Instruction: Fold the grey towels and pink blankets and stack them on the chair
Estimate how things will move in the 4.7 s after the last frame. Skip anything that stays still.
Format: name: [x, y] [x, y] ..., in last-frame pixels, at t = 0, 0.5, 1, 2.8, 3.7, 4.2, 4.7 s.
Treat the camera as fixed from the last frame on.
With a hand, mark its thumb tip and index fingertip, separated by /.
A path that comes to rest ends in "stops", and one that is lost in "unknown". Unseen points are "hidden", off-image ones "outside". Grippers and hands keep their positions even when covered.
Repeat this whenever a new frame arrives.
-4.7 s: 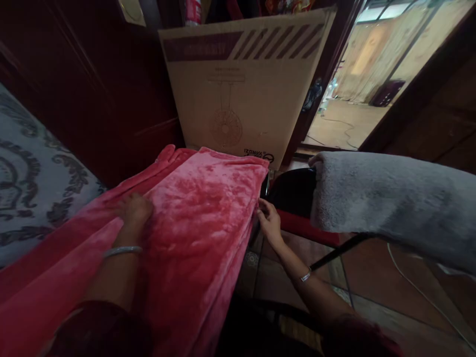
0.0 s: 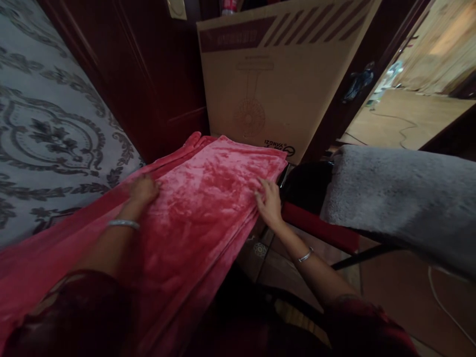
pink fleece blanket: [156, 253] [160, 230] [160, 230] [176, 217] [178, 211] [178, 203] [179, 199]
left hand: [162, 180]/[152, 179] [214, 216]/[215, 201] [220, 203]/[221, 189] [208, 196]/[209, 187] [208, 194]/[208, 186] stops
right hand: [256, 192]/[256, 177] [238, 196]/[234, 191] [258, 167]/[265, 161] [222, 137]/[221, 137] [240, 145]/[242, 144] [268, 151]/[269, 152] [272, 153]/[272, 155]

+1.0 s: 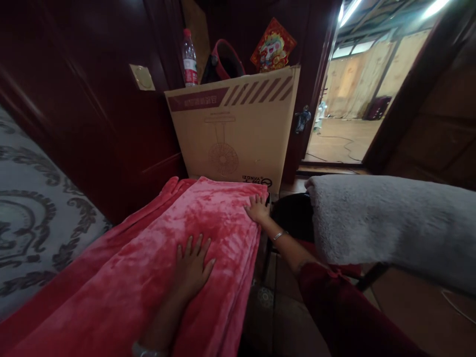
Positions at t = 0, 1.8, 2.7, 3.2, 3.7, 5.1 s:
pink fleece blanket: [152, 297] [153, 291] [154, 280] [150, 275] [151, 271] hidden
left hand: [209, 260]/[209, 241] [194, 255]/[194, 242] [194, 251]/[194, 240] stops
right hand: [244, 206]/[249, 197] [202, 180]/[202, 180] [221, 185]/[224, 183] [250, 188]/[251, 188] [254, 190]/[254, 191] unknown

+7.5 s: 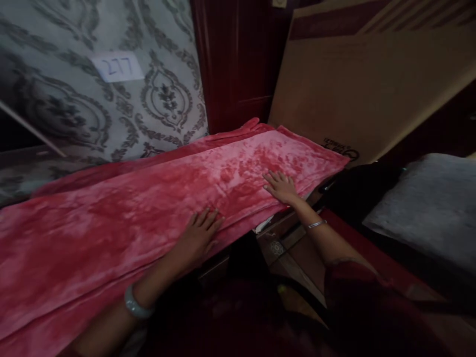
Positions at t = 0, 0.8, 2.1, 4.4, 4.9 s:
pink fleece blanket: [167, 208] [167, 208] [192, 202] stops
left hand: [214, 239]/[222, 221] [161, 217]/[170, 214] [177, 164]/[178, 168] outside unknown
right hand: [263, 187]/[262, 177] [220, 191]/[215, 188] [200, 157]/[200, 159] unknown

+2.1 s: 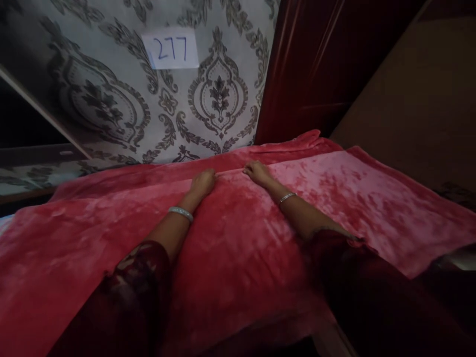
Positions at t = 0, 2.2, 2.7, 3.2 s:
pink fleece blanket: [234, 238] [239, 250] [259, 278] outside
left hand: [216, 174]/[215, 178] outside unknown

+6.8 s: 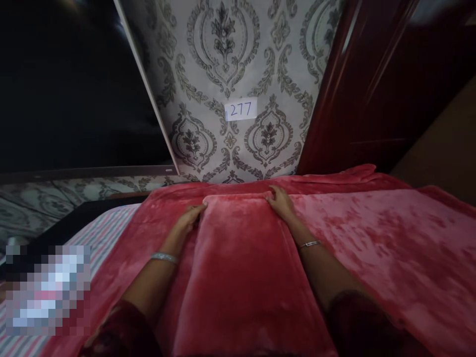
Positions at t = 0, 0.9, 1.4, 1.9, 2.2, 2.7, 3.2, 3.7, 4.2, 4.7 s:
pink fleece blanket: [301, 268] [309, 240] [263, 253] [256, 255] [248, 242] [248, 242] [248, 242] [256, 225] [262, 222] [270, 221]
left hand: [211, 202]/[207, 211] [204, 221]/[200, 208] [124, 244]/[122, 245] [104, 294]/[107, 270] [103, 312]/[101, 273] unknown
right hand: [267, 196]/[269, 188] [270, 183]/[273, 181] [205, 206]/[205, 206] [217, 251]/[218, 237] [205, 294]/[202, 255] [231, 288]/[216, 276] outside outside outside outside

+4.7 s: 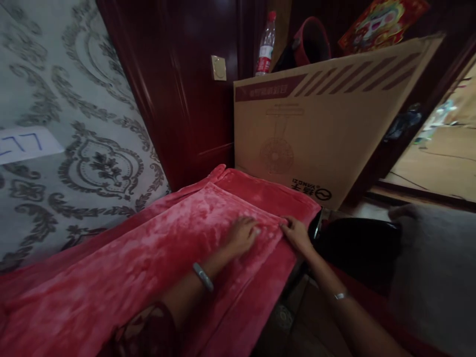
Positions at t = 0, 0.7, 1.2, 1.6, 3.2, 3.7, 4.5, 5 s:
pink fleece blanket: [126, 288] [163, 279] [158, 283] [121, 338] outside outside outside outside
left hand: [255, 230]/[259, 224] [211, 185]/[209, 188] [210, 189]/[210, 189] [167, 181]/[169, 177] unknown
right hand: [280, 223]/[277, 218] [279, 223]/[281, 222] [277, 223]/[282, 222] [257, 254]/[253, 237] outside outside [228, 318]/[209, 290] [229, 319]/[208, 301]

